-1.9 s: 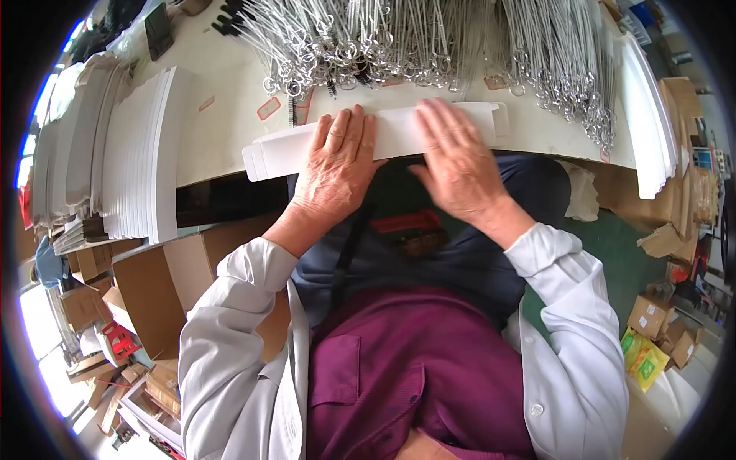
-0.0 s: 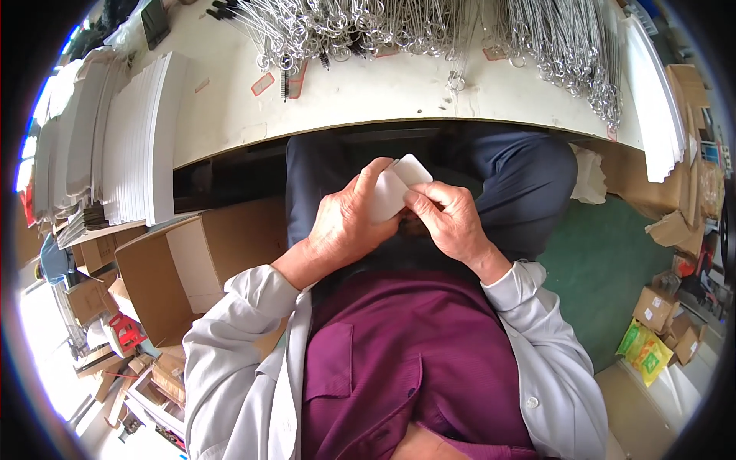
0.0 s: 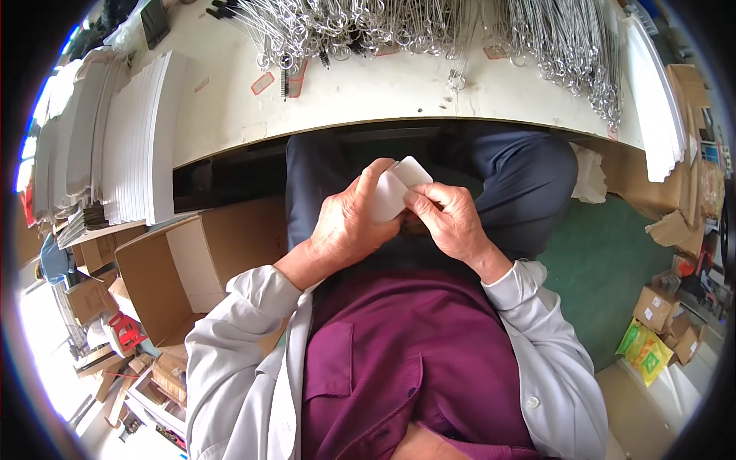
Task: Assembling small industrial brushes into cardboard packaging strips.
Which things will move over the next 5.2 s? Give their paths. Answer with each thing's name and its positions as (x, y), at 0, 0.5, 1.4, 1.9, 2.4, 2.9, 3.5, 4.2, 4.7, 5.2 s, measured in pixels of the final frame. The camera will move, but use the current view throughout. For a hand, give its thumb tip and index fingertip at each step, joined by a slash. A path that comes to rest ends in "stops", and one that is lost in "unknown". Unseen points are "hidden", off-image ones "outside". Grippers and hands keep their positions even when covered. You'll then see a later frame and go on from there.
long white cardboard box: (389, 193) (393, 203) (392, 209) (388, 208) (379, 207) (245, 179) (203, 125) stops
bunch of white-bristled wire brushes: (462, 40) (462, 40) (462, 40) (462, 40) (462, 40) (462, 40) (462, 40) (478, 18) (483, 24) (476, 33)
left hand: (400, 214)/(387, 164) (403, 217)/(396, 185) (406, 217)/(389, 190) (402, 217)/(385, 184) (394, 213)/(379, 178) (265, 162)/(233, 144) (291, 91)/(266, 65) (476, 86)/(470, 76) (475, 77)/(480, 88) (467, 88)/(459, 100)
right hand: (407, 196)/(404, 198) (404, 203)/(410, 175) (403, 193)/(404, 198) (396, 204)/(397, 190) (386, 209)/(384, 179) (440, 128)/(447, 113) (451, 82)/(469, 67) (482, 60)/(473, 66) (493, 55)/(478, 58) (479, 64)/(473, 81)

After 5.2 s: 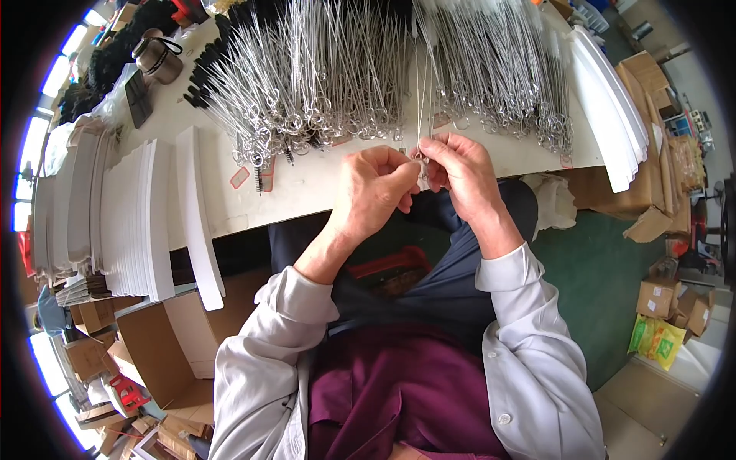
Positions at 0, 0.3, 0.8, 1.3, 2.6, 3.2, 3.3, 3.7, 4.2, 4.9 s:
bunch of white-bristled wire brushes: (422, 101) (417, 123) (369, 183) (374, 218) (464, 183) (444, 172) (436, 177) (471, 164) (479, 135) (468, 138)
left hand: (415, 164)/(410, 175) (401, 207)/(399, 216) (334, 288)/(331, 295) (299, 318)/(300, 324) (359, 239)/(363, 245) (380, 264)/(384, 262) (386, 270)/(391, 269) (411, 269)/(414, 271) (401, 147)/(391, 135) (387, 134)/(377, 139)
right hand: (423, 139)/(420, 154) (415, 146)/(400, 154) (382, 177)/(367, 189) (368, 221)/(350, 236) (431, 202)/(411, 194) (442, 171)/(416, 158) (444, 174)/(417, 162) (474, 169)/(442, 167) (478, 142)/(455, 142) (472, 142)/(449, 145)

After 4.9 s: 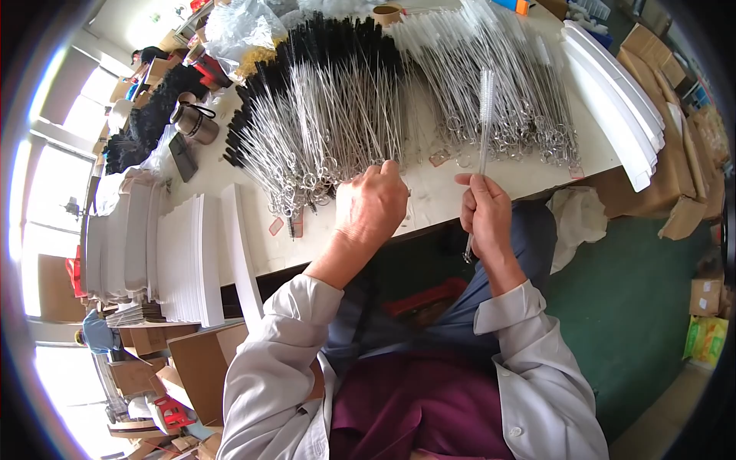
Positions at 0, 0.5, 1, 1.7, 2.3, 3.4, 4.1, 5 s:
long white cardboard box: (238, 260) (238, 260) (238, 260) (238, 260) (238, 260) (238, 260) (238, 260) (212, 255)
bunch of white-bristled wire brushes: (482, 167) (469, 162) (441, 130) (436, 126) (415, 137) (356, 248) (375, 252) (362, 307)
bunch of black-bristled wire brushes: (388, 115) (359, 106) (351, 104) (324, 97) (237, 120) (340, 251) (373, 250) (360, 306)
left hand: (394, 178)/(386, 184) (337, 147)/(337, 149) (322, 139)/(333, 138) (286, 147)/(296, 142) (121, 143)/(139, 122) (269, 181)/(275, 188) (283, 249)/(265, 232) (232, 247)/(239, 233)
right hand: (476, 173)/(457, 178) (466, 168)/(448, 172) (439, 135)/(421, 140) (431, 117)/(416, 122) (408, 119)/(395, 132) (366, 252)/(355, 273) (377, 260)/(375, 272) (365, 310)/(375, 320)

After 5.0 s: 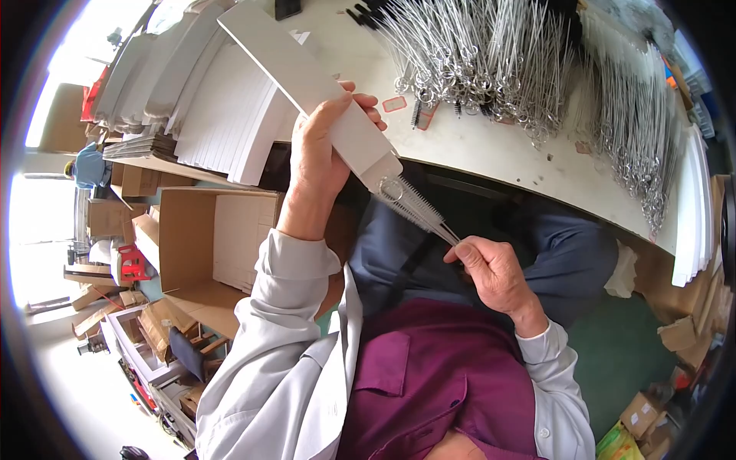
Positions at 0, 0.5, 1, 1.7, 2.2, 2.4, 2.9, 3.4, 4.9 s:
long white cardboard box: (313, 92) (330, 102) (322, 114) (380, 130) (374, 131) (420, 138) (447, 202) (452, 244) (466, 246)
bunch of white-bristled wire brushes: (452, 238) (463, 239) (458, 238) (452, 222) (440, 210) hidden hidden hidden hidden
bunch of black-bristled wire brushes: (450, 236) (459, 237) (455, 236) (452, 222) (440, 211) hidden hidden hidden (476, 234)
left hand: (345, 96)/(353, 87) (354, 104)/(368, 97) (353, 116)/(362, 108) (407, 151)/(420, 148) (369, 138)/(391, 142) (421, 160)/(444, 168) (434, 263)/(449, 226) (440, 252)/(435, 226) (455, 262)/(445, 237)
right hand: (460, 243)/(453, 258) (467, 241)/(462, 261) (458, 242)/(457, 254) (454, 222)/(451, 246) (459, 244)/(468, 230) (446, 222)/(463, 203) (464, 246)/(485, 232) (495, 220)/(511, 227) (484, 230)/(493, 223)

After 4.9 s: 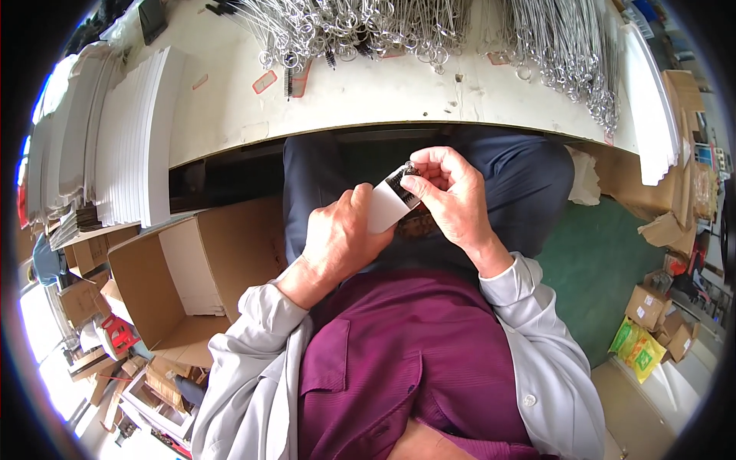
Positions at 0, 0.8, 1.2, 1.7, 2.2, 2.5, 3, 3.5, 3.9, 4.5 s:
long white cardboard box: (379, 209) (385, 204) (393, 211) (388, 208) (392, 212) (392, 214) (391, 215) (383, 212) (380, 210) (353, 224)
left hand: (388, 222)/(367, 200) (398, 225)/(387, 170) (400, 228)/(398, 183) (398, 220)/(385, 175) (397, 223)/(390, 184) (393, 223)/(389, 185) (397, 229)/(388, 188) (397, 223)/(382, 183) (391, 222)/(377, 180) (357, 234)/(351, 216)
right hand: (405, 179)/(413, 169) (417, 200)/(400, 188) (412, 201)/(411, 184) (396, 197)/(396, 191) (405, 189)/(406, 195) (406, 189)/(407, 197) (406, 192)/(408, 200) (390, 213)/(393, 180) (382, 220)/(387, 176) (401, 174)/(397, 148)

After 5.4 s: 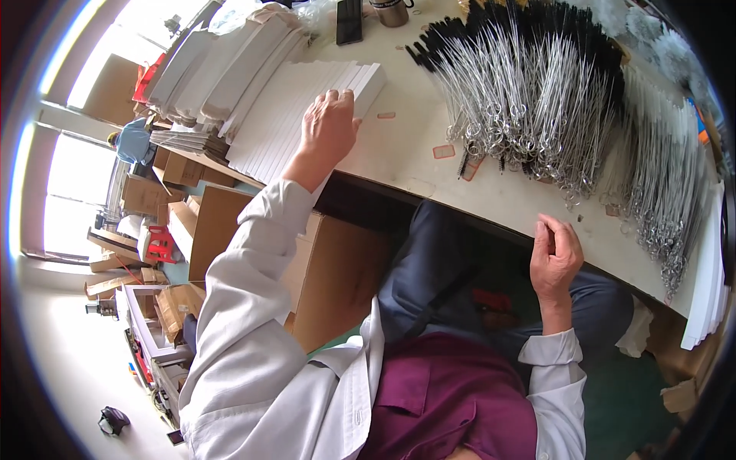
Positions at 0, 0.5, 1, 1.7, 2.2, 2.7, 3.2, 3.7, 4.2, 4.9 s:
flat white cardboard box blank: hidden hidden hidden (714, 270) (712, 272) hidden (499, 231) (469, 234) (459, 241) (465, 255)
left hand: (354, 120)/(345, 101) (315, 179)/(265, 181) (329, 171)/(269, 175) (405, 144)/(400, 130) (408, 147)/(402, 134) (423, 155)/(422, 140) (531, 284)/(562, 244) (515, 255)/(530, 225) (511, 258)/(526, 233) (496, 279)/(523, 248)
right hand: (544, 223)/(544, 217) (546, 222)/(546, 216) (555, 231)/(555, 226) (678, 328)/(697, 322) (684, 327)/(701, 320) unknown

